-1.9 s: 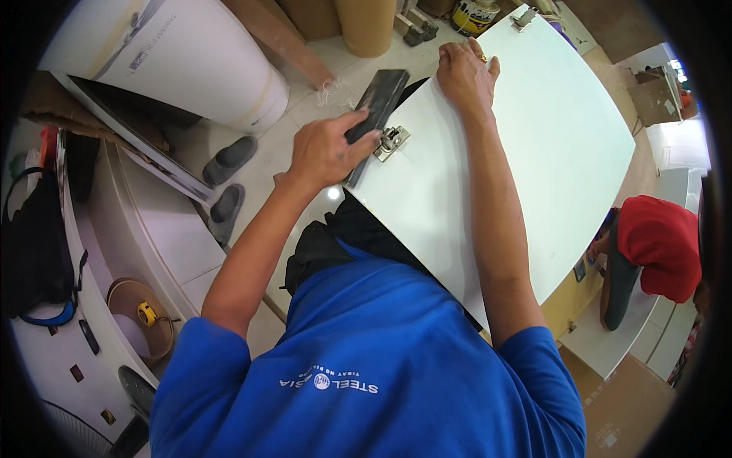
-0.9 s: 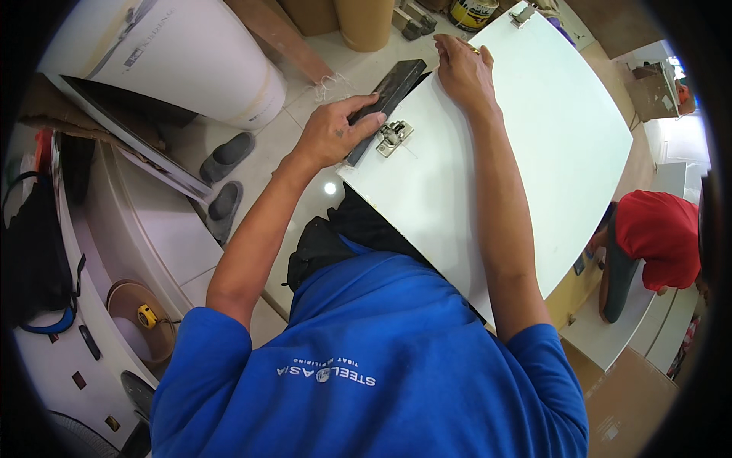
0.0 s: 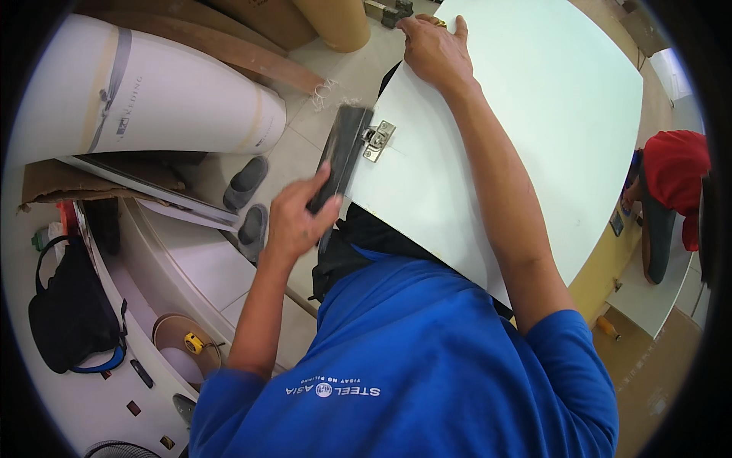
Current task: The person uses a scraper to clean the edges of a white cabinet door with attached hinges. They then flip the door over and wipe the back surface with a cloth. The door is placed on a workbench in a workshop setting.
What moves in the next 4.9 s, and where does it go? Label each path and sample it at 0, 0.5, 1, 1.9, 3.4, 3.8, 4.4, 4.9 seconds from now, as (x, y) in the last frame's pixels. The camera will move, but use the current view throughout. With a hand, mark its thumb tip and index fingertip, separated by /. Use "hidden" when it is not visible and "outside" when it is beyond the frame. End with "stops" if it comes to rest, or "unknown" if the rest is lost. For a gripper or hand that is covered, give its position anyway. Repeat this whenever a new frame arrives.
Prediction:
black flat sanding block (scraper): (339, 166) (347, 148) (350, 147) (317, 205) (348, 142) (347, 153) (347, 150) (291, 177)
left hand: (341, 197)/(329, 162) (344, 189)/(333, 154) (349, 190)/(335, 157) (321, 224)/(302, 192) (360, 179)/(341, 145) (357, 188)/(338, 153) (362, 189)/(339, 152) (294, 202)/(285, 182)
right hand: (420, 36)/(403, 22) (421, 37)/(403, 24) (421, 37)/(409, 30) (403, 39)/(400, 37) (419, 38)/(410, 30) (417, 38)/(409, 30) (417, 39)/(409, 31) (380, 95)/(392, 83)

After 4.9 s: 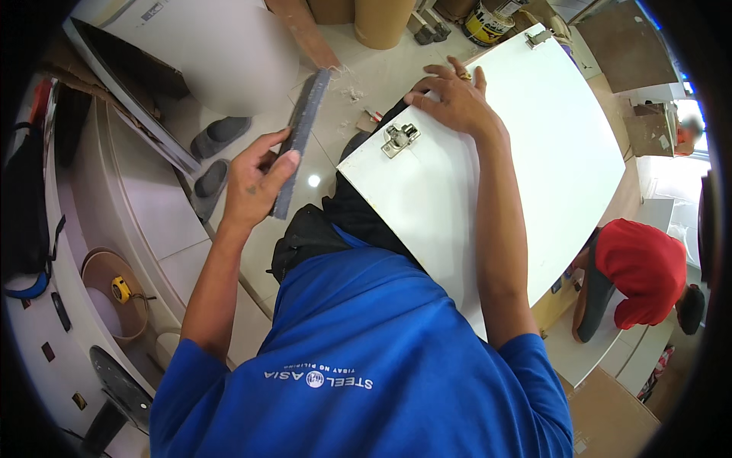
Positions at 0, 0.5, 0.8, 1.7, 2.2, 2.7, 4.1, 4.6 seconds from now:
black flat sanding block (scraper): (299, 137) (356, 153) (351, 121) (350, 122) (363, 94) (348, 138) (327, 146) (326, 148)
white cabinet door with hinges: (515, 166) (507, 164) (503, 159) (503, 157) (498, 156) (502, 152) (492, 159) (494, 161)
left hand: (295, 163)/(288, 141) (355, 179)/(345, 145) (346, 149)/(342, 118) (352, 147)/(340, 115) (367, 124)/(349, 97) (366, 153)/(347, 118) (333, 161)/(319, 126) (333, 166)/(315, 131)
right hand: (411, 97)/(421, 92) (443, 66)/(437, 56) (446, 64)/(436, 54) (458, 52)/(449, 41) (451, 51)/(441, 44) (449, 53)/(442, 51) (450, 51)/(446, 51) (446, 23)/(448, 37)

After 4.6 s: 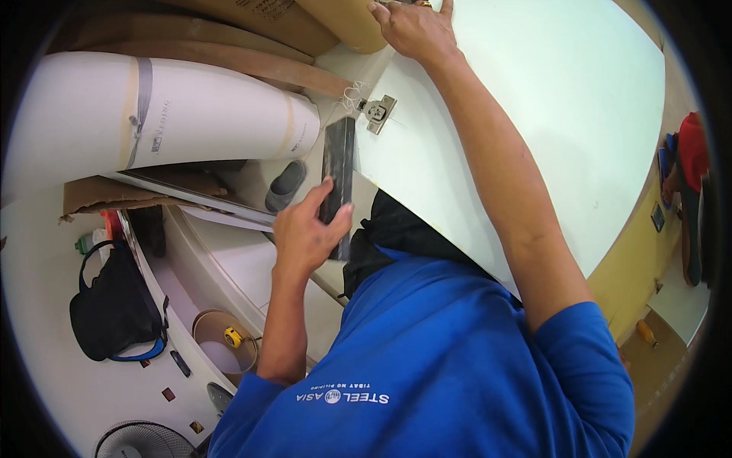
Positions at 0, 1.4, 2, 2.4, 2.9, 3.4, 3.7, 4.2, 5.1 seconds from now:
black flat sanding block (scraper): (337, 183) (361, 110) (302, 145) (334, 139) (346, 133) (350, 177) (318, 150) (310, 176) (335, 83)
white cabinet door with hinges: (519, 112) (525, 109) (528, 98) (515, 106) (515, 108) (527, 113) (516, 109) (515, 108) (523, 113)
left hand: (346, 198)/(325, 172) (358, 151)/(346, 116) (313, 162)/(300, 138) (335, 156)/(326, 143) (365, 161)/(341, 142) (358, 188)/(339, 162) (318, 174)/(307, 156) (322, 200)/(306, 176) (331, 114)/(322, 78)
right hand: (378, 7)/(398, 15) (381, 2)/(393, 7) (388, 67)/(397, 50) (381, 95)/(391, 91) (382, 91)/(390, 85) (381, 92)/(390, 86) (373, 76)/(375, 75) (372, 55)/(365, 55) outside

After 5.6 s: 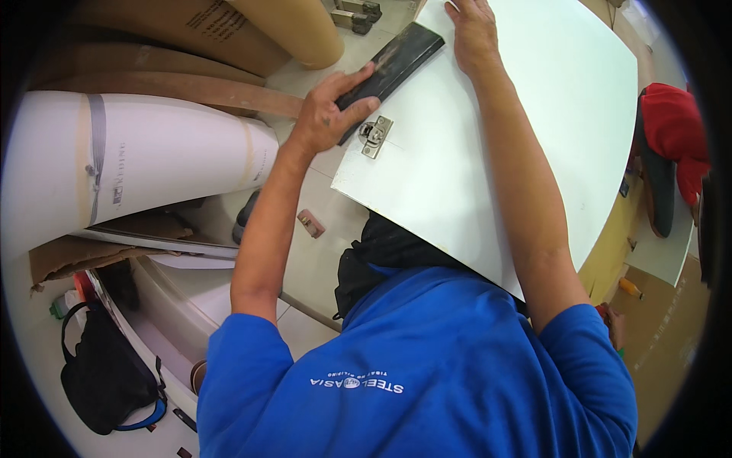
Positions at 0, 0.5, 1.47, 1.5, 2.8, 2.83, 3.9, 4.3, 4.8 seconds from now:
black flat sanding block (scraper): (384, 78) (392, 68) (392, 69) (398, 62) (341, 135) (346, 132) (348, 140) (416, 15) (365, 70)
white cabinet door with hinges: (499, 128) (499, 124) (498, 128) (499, 128) (488, 108) (487, 107) (494, 109) (503, 102) (493, 95)
left hand: (367, 114)/(362, 77) (368, 100)/(366, 65) (372, 109)/(372, 69) (377, 98)/(378, 61) (342, 168)/(338, 124) (347, 162)/(344, 117) (345, 169)/(345, 132) (413, 33)/(404, 13) (349, 89)/(353, 71)
right hand: outside outside outside outside (398, 38)/(391, 32) (398, 28)/(390, 22) outside (541, 3)/outside outside

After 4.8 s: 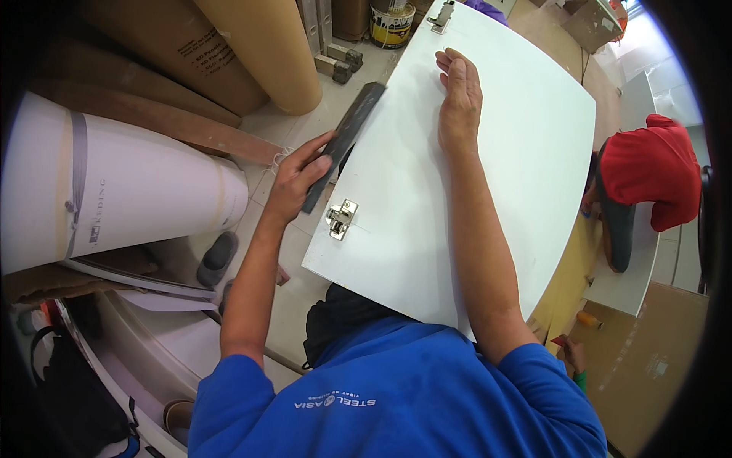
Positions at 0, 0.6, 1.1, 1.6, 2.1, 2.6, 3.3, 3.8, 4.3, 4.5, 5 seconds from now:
black flat sanding block (scraper): (342, 142) (307, 232) (350, 153) (271, 244) (296, 235) (294, 226) stops
white cabinet door with hinges: (460, 172) (464, 172) (465, 178) (456, 178) (456, 187) (457, 180) (456, 180) (469, 163) (437, 156) (469, 162) (465, 161)
left hand: (325, 159)/(329, 137) (298, 245)/(304, 217) (341, 177)/(340, 150) (275, 247)/(267, 241) (297, 226)/(295, 220) (342, 223)/(342, 205) (325, 249)/(323, 226) (389, 90)/(381, 97) (387, 4)/(388, 17) (405, 23)/(401, 30) (399, 49)/(396, 59)
right hand: (461, 60)/(446, 51) (461, 60)/(445, 55) (468, 60)/(452, 50) (366, 120)/(371, 106) (359, 142)/(362, 137) (412, 101)/(415, 86) (410, 102)/(412, 86) (543, 118)/(551, 116) (521, 101)/(529, 100) (534, 119)/(543, 114) (536, 116)/(542, 110)

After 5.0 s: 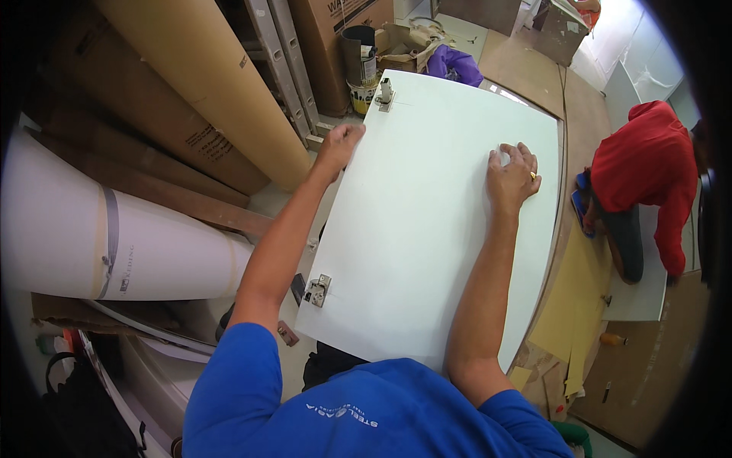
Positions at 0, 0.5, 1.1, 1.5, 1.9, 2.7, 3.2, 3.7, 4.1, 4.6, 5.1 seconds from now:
white cabinet door with hinges: (435, 218) (432, 212) (430, 214) (436, 213) (439, 210) (440, 226) (447, 231) (436, 229) (445, 231) (443, 231) (453, 244)
left hand: (361, 127)/(363, 135) (342, 99)/(342, 88) (378, 126)/(373, 107) (369, 68)/(360, 74) (388, 67)/(393, 74) (341, 197)/(339, 179) (345, 194)/(347, 184) (338, 193)/(339, 183) (339, 194)/(337, 183) (340, 195)/(336, 182) (341, 194)/(342, 185)
right hand: (495, 157)/(503, 149) (493, 156)/(503, 148) (491, 158)/(501, 147) (494, 159)/(503, 149) (489, 158)/(498, 148) (517, 223)/(540, 205) (448, 304)/(464, 265) (582, 196)/(590, 189) (542, 214)/(547, 207) (544, 170)/(554, 172) (513, 353)/(535, 312)

